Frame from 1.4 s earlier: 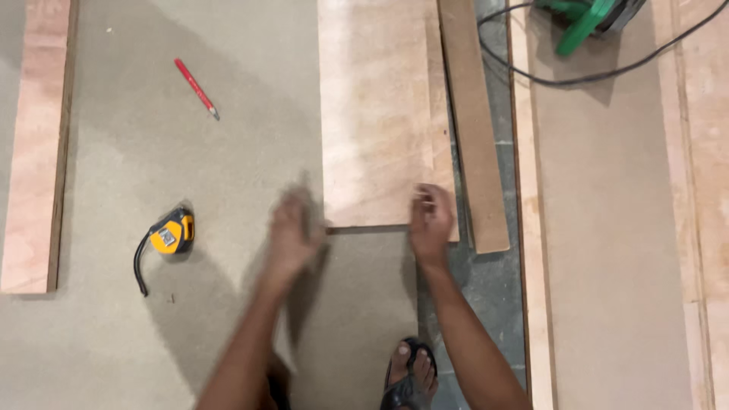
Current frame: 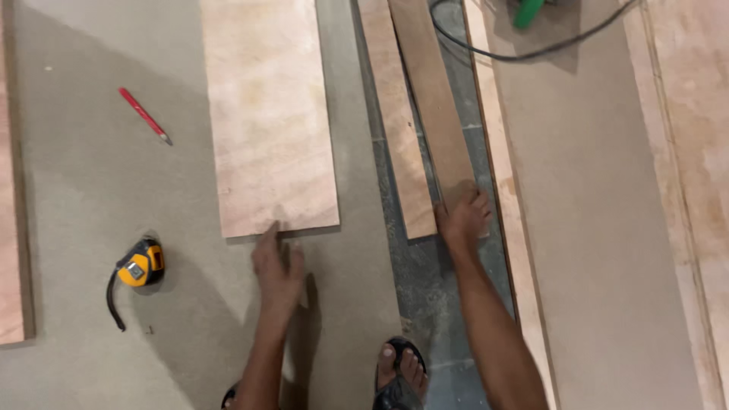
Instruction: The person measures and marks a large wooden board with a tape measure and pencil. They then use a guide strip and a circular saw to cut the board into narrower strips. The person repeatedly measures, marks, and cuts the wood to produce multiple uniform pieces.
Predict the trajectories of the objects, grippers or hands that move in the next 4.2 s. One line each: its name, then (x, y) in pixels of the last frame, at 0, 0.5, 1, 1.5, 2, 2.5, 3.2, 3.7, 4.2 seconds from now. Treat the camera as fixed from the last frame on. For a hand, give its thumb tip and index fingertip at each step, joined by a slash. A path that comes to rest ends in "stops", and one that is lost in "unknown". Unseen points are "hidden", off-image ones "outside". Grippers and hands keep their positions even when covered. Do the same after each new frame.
brown MDF guide strip: (439, 114) (420, 116) (301, 132) (301, 118) stops
pair of narrow plywood strips: (396, 114) (396, 114) (396, 114) (421, 117) (411, 110) (414, 110) (445, 144) (576, 180) outside
left hand: (298, 247)/(275, 224) (341, 236)/(336, 216) (309, 225)/(308, 229) (403, 245)/(388, 214) (404, 238)/(396, 212) (405, 242)/(399, 217) (458, 216)/(441, 215) (563, 297)/(562, 275) (514, 215)/(512, 196)
right hand: (435, 204)/(474, 186) (415, 226)/(451, 204) (376, 205)/(387, 193) (397, 199)/(455, 165) (399, 197)/(450, 161) (420, 192)/(444, 174) (484, 320)/(499, 286) (521, 395)/(555, 373) outside

